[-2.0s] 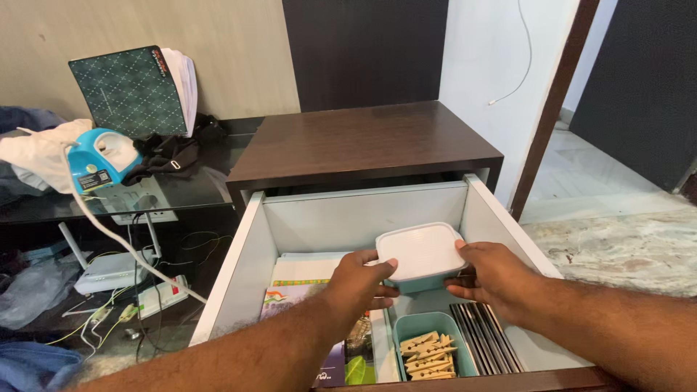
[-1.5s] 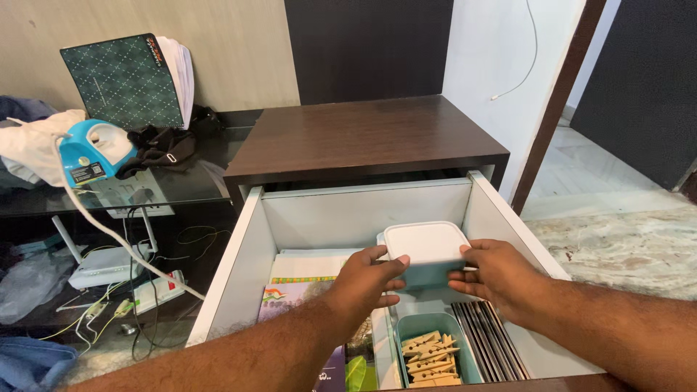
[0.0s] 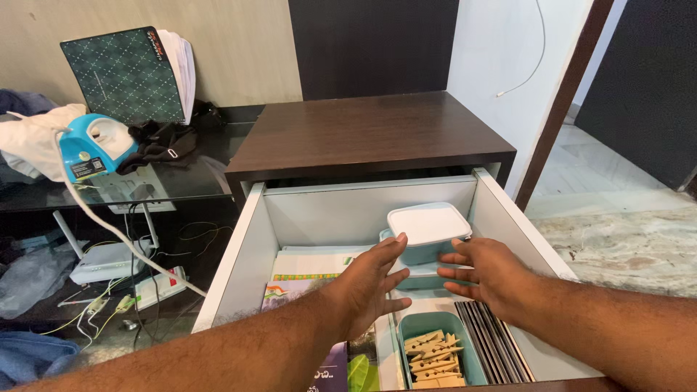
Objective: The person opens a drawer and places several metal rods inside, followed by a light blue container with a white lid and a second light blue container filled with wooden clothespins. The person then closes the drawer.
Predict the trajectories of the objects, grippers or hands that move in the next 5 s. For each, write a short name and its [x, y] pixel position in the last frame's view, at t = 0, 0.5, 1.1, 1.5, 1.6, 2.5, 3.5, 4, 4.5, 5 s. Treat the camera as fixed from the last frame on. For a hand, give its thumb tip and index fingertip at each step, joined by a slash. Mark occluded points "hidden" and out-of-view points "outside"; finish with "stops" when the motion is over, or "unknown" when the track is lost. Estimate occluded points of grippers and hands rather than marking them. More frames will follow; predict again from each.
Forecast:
small light blue container with white lid: [429, 232] [429, 231] [428, 230] [398, 186] stops
dark wooden drawer with white interior: [392, 299] [392, 299] [392, 299] [392, 299] [392, 299] [392, 299] [385, 303] [386, 280] [385, 269] [382, 251]
left hand: [401, 235]/[390, 244] [362, 215]/[374, 228] [386, 226]/[384, 240] [375, 243]/[375, 243] [376, 246]/[375, 245] [312, 274]/[306, 251] [351, 263]/[321, 209] [352, 225]/[319, 174] [351, 215]/[319, 165] [353, 194]/[327, 152]
right hand: [458, 242]/[457, 245] [448, 239]/[466, 232] [443, 242]/[466, 232] [453, 247]/[470, 236] [451, 248]/[467, 236] [426, 282]/[428, 282] [428, 264]/[421, 225] [419, 221]/[418, 178] [414, 211]/[413, 168] [410, 187]/[412, 151]

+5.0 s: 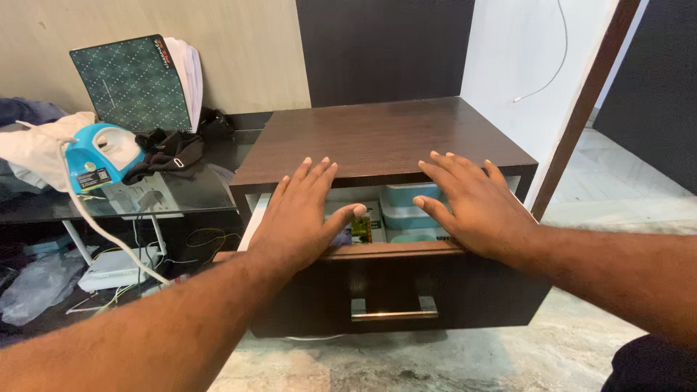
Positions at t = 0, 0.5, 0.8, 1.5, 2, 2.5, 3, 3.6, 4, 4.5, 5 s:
dark wooden drawer with white interior: [392, 270] [389, 257] [389, 254] [389, 248] [388, 235] [384, 225] [383, 221] [383, 229] stops
left hand: [362, 210]/[334, 164] [359, 190]/[337, 167] [358, 183]/[340, 169] [366, 229]/[341, 168] [361, 210]/[343, 167] [357, 194]/[340, 171] [352, 194]/[339, 174] [349, 196]/[338, 178] [350, 206]/[335, 178] [212, 146]/[302, 139] [162, 244]/[292, 180]
right hand: [422, 203]/[423, 164] [415, 187]/[420, 161] [413, 187]/[421, 164] [413, 230]/[409, 168] [406, 212]/[411, 168] [399, 201]/[412, 171] [402, 197]/[411, 167] [418, 198]/[414, 173] [424, 212]/[410, 171] [524, 118]/[431, 147] [579, 195]/[452, 180]

